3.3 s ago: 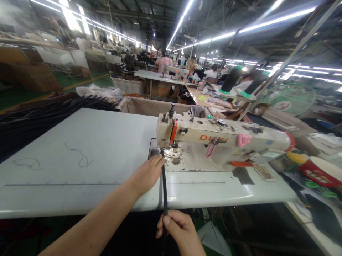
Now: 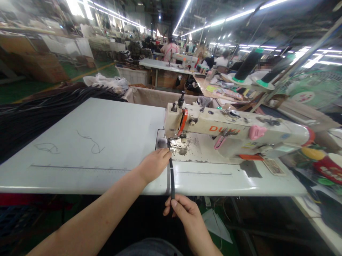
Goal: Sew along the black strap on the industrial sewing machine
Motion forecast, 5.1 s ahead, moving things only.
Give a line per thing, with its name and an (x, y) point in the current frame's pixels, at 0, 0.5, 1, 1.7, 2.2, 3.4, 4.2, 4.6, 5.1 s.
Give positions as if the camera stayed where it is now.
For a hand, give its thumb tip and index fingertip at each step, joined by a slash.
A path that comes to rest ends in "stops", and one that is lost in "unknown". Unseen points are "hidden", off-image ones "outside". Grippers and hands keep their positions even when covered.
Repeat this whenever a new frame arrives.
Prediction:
right hand: (170, 198)/(165, 206) (171, 198)/(166, 210) (170, 201)/(166, 213) (169, 197)/(164, 203) (170, 197)/(165, 205) (165, 207)/(164, 214) (171, 197)/(164, 205) (170, 199)/(164, 208) (170, 198)/(164, 209)

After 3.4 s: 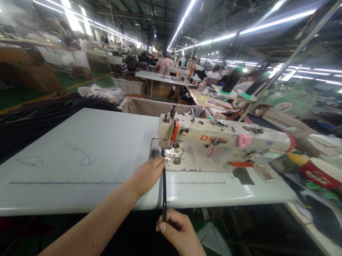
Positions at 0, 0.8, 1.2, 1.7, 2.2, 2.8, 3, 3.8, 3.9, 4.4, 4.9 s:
right hand: (158, 223)/(156, 231) (164, 211)/(157, 220) (163, 213)/(157, 223) (163, 211)/(157, 225) (163, 209)/(157, 223) (163, 212)/(157, 224) (160, 219)/(157, 230) (163, 211)/(158, 223) (163, 212)/(157, 225) (164, 211)/(158, 225) (164, 213)/(158, 228)

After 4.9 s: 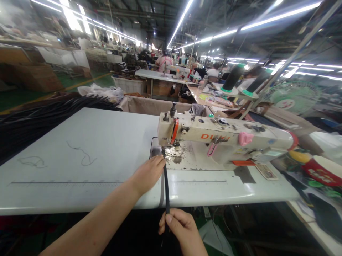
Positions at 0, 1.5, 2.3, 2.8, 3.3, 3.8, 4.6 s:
right hand: (165, 212)/(159, 227) (165, 210)/(158, 225) (165, 211)/(159, 227) (163, 220)/(159, 234) (164, 210)/(158, 221) (166, 212)/(160, 228) (166, 213)/(160, 231)

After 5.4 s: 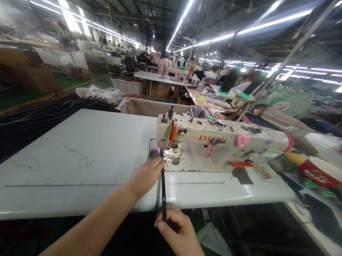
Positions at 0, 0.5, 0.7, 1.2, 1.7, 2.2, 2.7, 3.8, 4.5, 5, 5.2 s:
right hand: (158, 221)/(155, 227) (161, 214)/(155, 227) (161, 215)/(154, 232) (161, 217)/(154, 236) (161, 217)/(155, 236) (158, 230)/(158, 238) (162, 214)/(155, 228) (165, 214)/(158, 230) (163, 214)/(156, 230) (160, 222)/(156, 233) (160, 211)/(155, 213)

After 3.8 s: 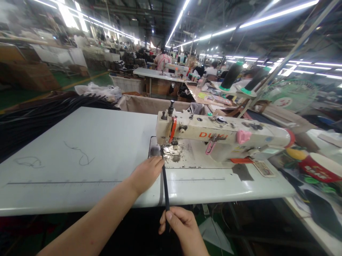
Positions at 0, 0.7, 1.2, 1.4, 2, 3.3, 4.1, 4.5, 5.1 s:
right hand: (166, 210)/(159, 225) (164, 210)/(157, 225) (161, 217)/(158, 228) (161, 207)/(156, 209) (162, 213)/(156, 226) (164, 216)/(158, 231) (162, 213)/(156, 224) (164, 216)/(157, 228) (164, 214)/(158, 230)

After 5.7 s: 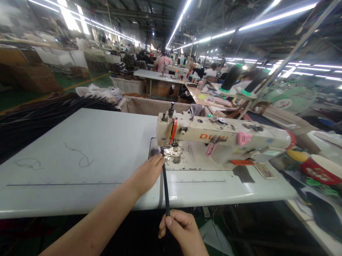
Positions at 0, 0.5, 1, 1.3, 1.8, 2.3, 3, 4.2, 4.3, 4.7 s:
right hand: (165, 216)/(158, 229) (161, 223)/(161, 230) (162, 212)/(157, 223) (163, 214)/(158, 227) (163, 216)/(159, 230) (164, 217)/(159, 231) (160, 225)/(160, 232) (161, 222)/(151, 249) (160, 224)/(151, 251) (161, 226)/(158, 248)

